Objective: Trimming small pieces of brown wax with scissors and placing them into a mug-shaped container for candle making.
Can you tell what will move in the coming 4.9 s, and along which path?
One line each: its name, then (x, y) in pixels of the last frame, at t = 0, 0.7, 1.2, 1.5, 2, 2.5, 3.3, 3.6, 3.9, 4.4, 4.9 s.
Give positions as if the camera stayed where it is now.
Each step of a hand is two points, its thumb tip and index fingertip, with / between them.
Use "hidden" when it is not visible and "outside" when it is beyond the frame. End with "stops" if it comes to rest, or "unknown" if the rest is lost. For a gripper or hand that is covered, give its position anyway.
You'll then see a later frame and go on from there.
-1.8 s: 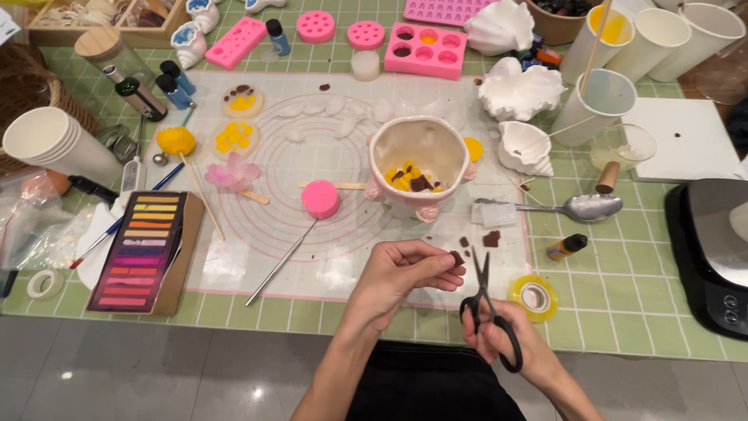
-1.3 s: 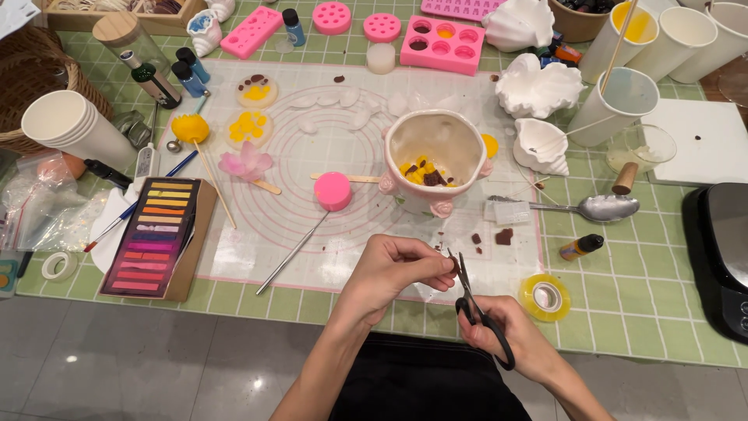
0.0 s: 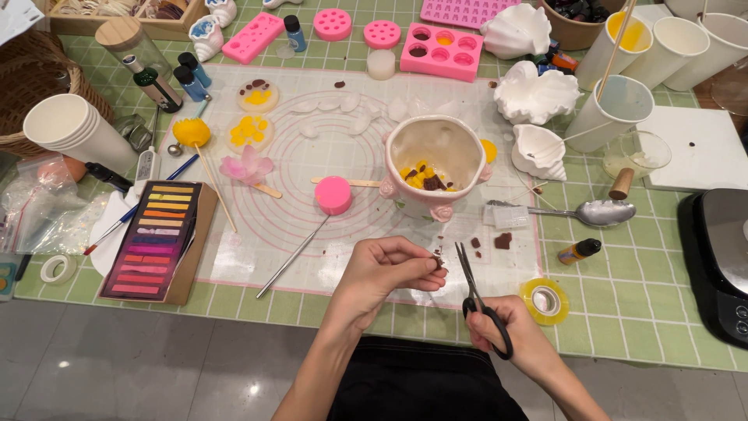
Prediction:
black-handled scissors: (477, 299) (458, 305) (459, 303) (465, 300) (456, 305) (456, 307) (468, 294) (511, 278) (571, 267) (535, 284) (480, 309)
small brown wax piece: (475, 242) (475, 242) (475, 242) (475, 242) (475, 242) (475, 242) (475, 242) (475, 242) (477, 247) (479, 255) (465, 267)
left hand: (430, 263)/(434, 263) (436, 274)/(424, 234) (437, 273)/(424, 242) (426, 270)/(431, 260) (428, 267)/(420, 244) (431, 267)/(417, 251) (428, 267)/(424, 240) (428, 172)/(423, 153) (476, 270)/(495, 250) (474, 258)/(477, 245) (455, 264)/(448, 242)
right hand: (468, 315)/(480, 337) (463, 333)/(468, 342) (457, 329)/(471, 343) (467, 320)/(472, 336) (457, 335)/(467, 343) (450, 336)/(465, 344) (463, 318)/(470, 337) (511, 288)/(493, 322) (581, 279)/(541, 311) (542, 289)/(519, 319) (494, 335)/(475, 344)

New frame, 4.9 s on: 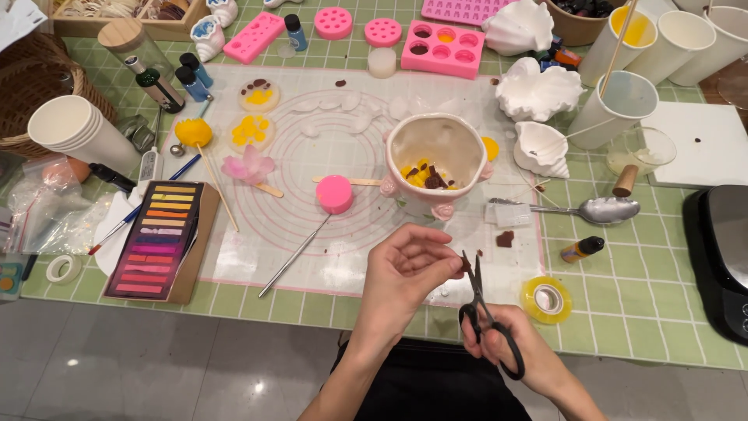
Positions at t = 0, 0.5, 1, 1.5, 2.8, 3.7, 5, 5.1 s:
black-handled scissors: (480, 308) (478, 295) (469, 293) (468, 293) (468, 300) (463, 299) (484, 271) (483, 264)
small brown wax piece: (465, 265) (471, 264) (464, 255) (463, 255) (457, 265) (453, 263) (450, 275) (453, 281)
left hand: (455, 262)/(448, 240) (465, 266)/(459, 249) (456, 257)/(446, 250) (456, 257)/(442, 252) (445, 268)/(450, 263) (445, 264)/(448, 260) (441, 278)/(446, 275) (444, 282)/(449, 281)
right hand: (494, 333)/(475, 343) (481, 321)/(465, 331) (460, 318)/(460, 326) (455, 311)/(461, 322) (460, 319)/(462, 330) (456, 322)/(460, 333) (464, 287)/(470, 311) (460, 282)/(465, 300)

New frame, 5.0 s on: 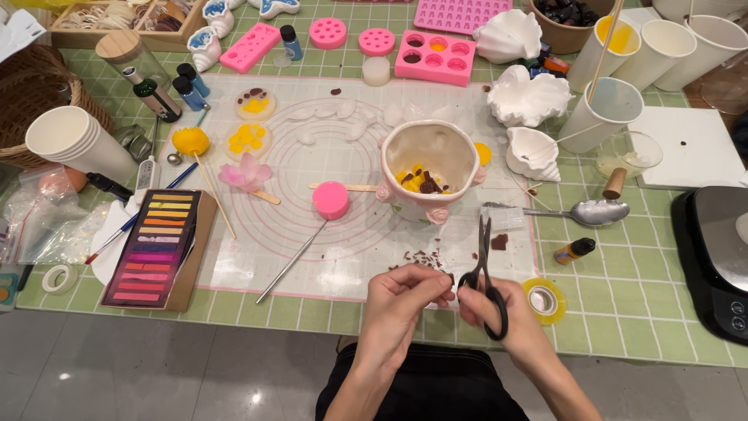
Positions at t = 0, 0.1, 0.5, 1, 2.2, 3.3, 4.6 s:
black-handled scissors: (483, 275) (482, 268) (485, 263) (483, 273) (460, 295) stops
small brown wax piece: (450, 278) (453, 284) (455, 283) (441, 253) (447, 258) (440, 257) (443, 263)
left hand: (441, 281)/(446, 279) (444, 286)/(449, 284) (443, 285)/(448, 282) (435, 257)/(443, 244) (443, 255)/(422, 227) (434, 257)/(428, 241) (439, 261)/(425, 226)
right hand: (464, 291)/(469, 314) (459, 285)/(465, 303) (463, 276)/(464, 299) (465, 286)/(474, 314) (443, 311)/(458, 325) (450, 311)/(468, 338) (452, 315)/(465, 333)

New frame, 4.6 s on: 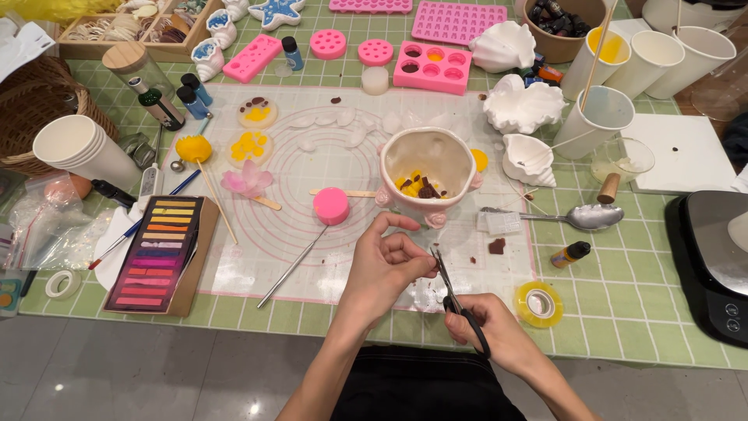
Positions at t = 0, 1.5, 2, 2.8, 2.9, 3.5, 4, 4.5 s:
black-handled scissors: (452, 298) (473, 293) (458, 296) (569, 285) (571, 287) (578, 277) (509, 272) (502, 271)
small brown wax piece: (436, 264) (399, 210) (398, 213) hidden hidden hidden hidden hidden
large brown wax piece: (497, 246) (497, 246) (497, 246) (497, 246) (497, 246) (497, 260) (469, 285) (452, 268)
left hand: (432, 263)/(418, 229) (392, 211)/(385, 193) (392, 218)/(383, 190) (441, 157)/(443, 149) (451, 180)/(460, 175) (489, 251)/(491, 241) (463, 279)/(463, 262) (440, 272)/(444, 269)
right hand: (447, 317)/(460, 334) (486, 281)/(487, 334) (466, 283)/(472, 337) (592, 280)/(566, 332) (589, 280)/(565, 331) (550, 286)/(532, 299) (474, 291)/(470, 297) (473, 281)/(463, 294)

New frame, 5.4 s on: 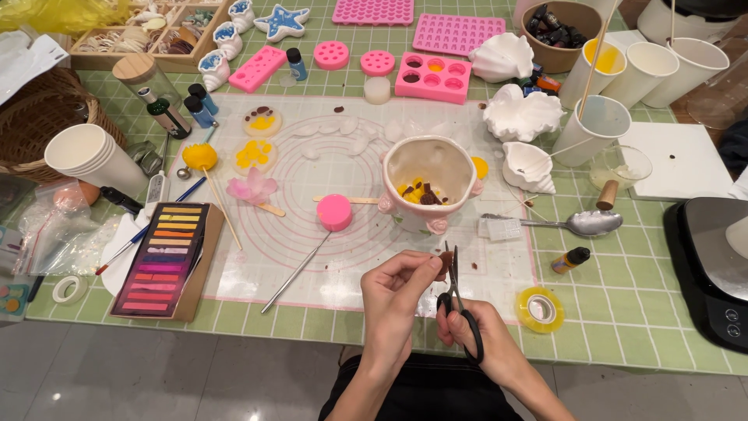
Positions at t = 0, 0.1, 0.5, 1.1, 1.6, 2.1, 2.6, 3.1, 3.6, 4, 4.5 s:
black-handled scissors: (455, 297) (455, 298) (456, 298) (456, 313) (455, 310) (456, 309) (455, 311) (454, 308) (466, 322) (466, 318) (469, 314)
large brown wax piece: (445, 263) (445, 263) (446, 263) (429, 263) (438, 271) (436, 272) (435, 270) (434, 262) (426, 267) (434, 264) (441, 264)
left hand: (435, 264)/(440, 263) (436, 264)/(441, 263) (437, 265)/(440, 263) (420, 262)/(426, 244) (431, 268)/(434, 259) (431, 267)/(434, 258) (429, 267)/(431, 257) (420, 262)/(426, 254) (418, 255)/(423, 246) (431, 252)/(426, 249) (437, 252)/(432, 250)
right hand: (450, 314)/(450, 334) (450, 314)/(450, 334) (448, 315)/(456, 340) (457, 332)/(461, 352) (456, 329)/(461, 350) (452, 329)/(465, 352) (447, 330)/(470, 358) (457, 326)/(451, 348) (467, 349)/(487, 363) (462, 341)/(492, 360) (463, 335)/(493, 357)

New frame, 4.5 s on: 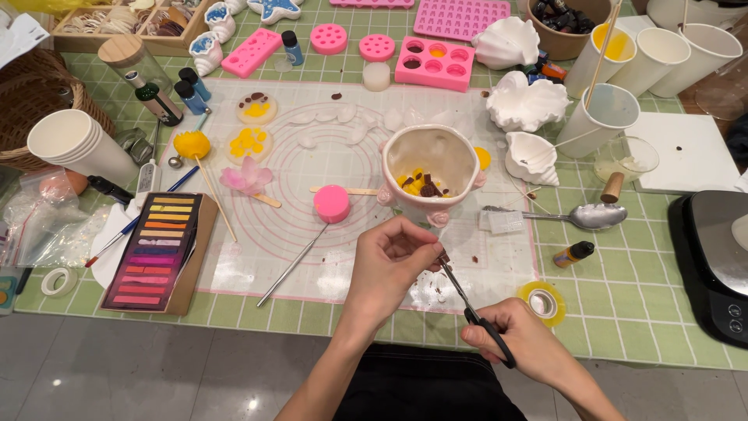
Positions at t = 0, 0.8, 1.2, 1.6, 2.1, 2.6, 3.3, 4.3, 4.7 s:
black-handled scissors: (470, 309) (471, 307) (470, 308) (495, 284) (540, 253) (544, 252) (477, 267) (465, 294) (465, 298)
large brown wax piece: (442, 257) (443, 255) (442, 254) (430, 251) (488, 258) (493, 262) hidden (468, 272) (468, 272)
left hand: (438, 246)/(433, 244) (439, 245)/(436, 242) (438, 245)/(435, 241) (426, 239)/(420, 233) (477, 247)/(478, 249) (484, 272)/(481, 275) (429, 254)/(436, 249) (440, 256)/(443, 256) (439, 259)/(442, 260)
right hand: (463, 330)/(493, 352) (462, 330)/(493, 352) (461, 328)/(491, 353) (468, 309)/(463, 320) (493, 271)/(491, 270) (502, 264)/(497, 273) (470, 288)/(469, 284) (459, 312)/(480, 336) (455, 317)/(483, 343)

